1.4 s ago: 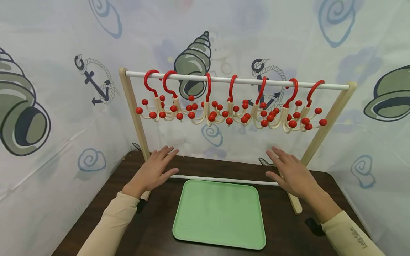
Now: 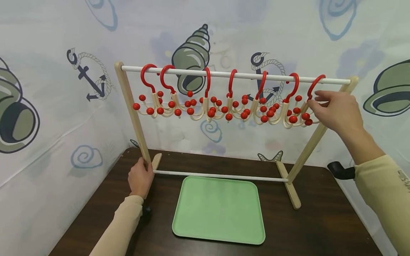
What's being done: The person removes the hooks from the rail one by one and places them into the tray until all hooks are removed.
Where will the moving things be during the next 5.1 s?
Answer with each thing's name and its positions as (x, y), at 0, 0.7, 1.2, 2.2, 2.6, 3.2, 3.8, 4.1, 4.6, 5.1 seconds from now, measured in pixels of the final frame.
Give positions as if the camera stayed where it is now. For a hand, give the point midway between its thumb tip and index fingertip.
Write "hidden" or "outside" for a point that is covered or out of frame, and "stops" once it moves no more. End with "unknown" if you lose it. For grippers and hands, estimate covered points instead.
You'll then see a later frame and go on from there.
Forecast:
red and cream multi-prong hook: (306, 105) (305, 98) (321, 94) (313, 167) (260, 196) (246, 192) (247, 189) stops
right hand: (306, 97) (302, 92) (316, 87) (308, 164) (256, 193) (241, 189) (242, 186) (242, 185) (245, 186) (262, 183)

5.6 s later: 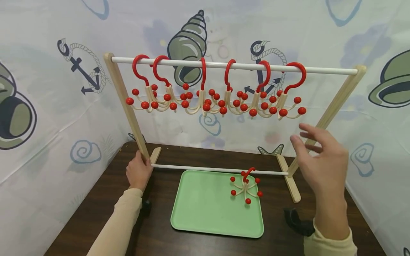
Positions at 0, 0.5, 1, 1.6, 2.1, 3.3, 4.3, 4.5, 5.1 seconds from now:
red and cream multi-prong hook: (283, 98) (282, 98) (283, 98) (294, 92) (318, 98) (264, 210) (248, 213) stops
right hand: (290, 129) (283, 92) (278, 96) (290, 90) (312, 96) (260, 206) (243, 208) (243, 208) (252, 208)

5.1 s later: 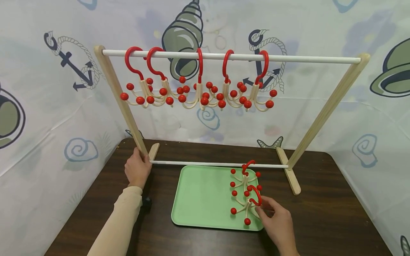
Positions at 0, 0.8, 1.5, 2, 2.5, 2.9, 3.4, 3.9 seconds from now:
red and cream multi-prong hook: (255, 90) (255, 90) (256, 89) (260, 85) (284, 80) (277, 125) (236, 157) (223, 164)
right hand: (252, 201) (277, 132) (248, 86) (254, 83) (277, 77) (269, 122) (230, 157) (218, 163)

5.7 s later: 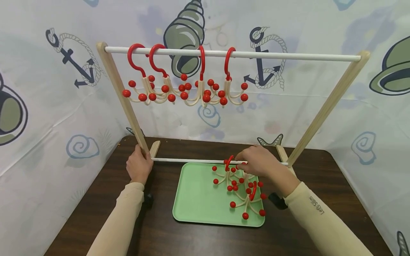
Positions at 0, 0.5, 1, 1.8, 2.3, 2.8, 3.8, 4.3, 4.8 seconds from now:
red and cream multi-prong hook: (227, 86) (227, 86) (227, 85) (228, 84) (240, 77) (262, 98) (220, 200) (223, 202) (227, 201)
right hand: (231, 164) (234, 134) (227, 78) (220, 82) (233, 73) (254, 94) (212, 197) (216, 199) (220, 199)

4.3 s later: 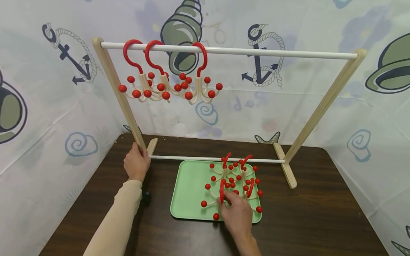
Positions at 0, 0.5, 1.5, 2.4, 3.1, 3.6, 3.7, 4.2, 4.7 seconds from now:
red and cream multi-prong hook: (199, 83) (199, 83) (199, 83) (199, 83) (199, 83) (199, 83) (199, 83) (199, 83) (212, 73)
right hand: (213, 197) (217, 197) (221, 193) (232, 187) (210, 109) (194, 80) (192, 80) (192, 81) (205, 69)

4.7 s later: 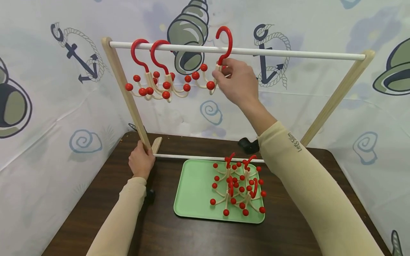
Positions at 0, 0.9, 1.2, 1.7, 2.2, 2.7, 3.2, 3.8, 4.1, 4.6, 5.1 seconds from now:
red and cream multi-prong hook: (218, 72) (214, 146) (208, 157) (208, 162) (210, 166) (210, 169) stops
right hand: (211, 68) (207, 148) (202, 156) (203, 158) (206, 163) (205, 165) (213, 157) (205, 121) (192, 89) (167, 77) (163, 81)

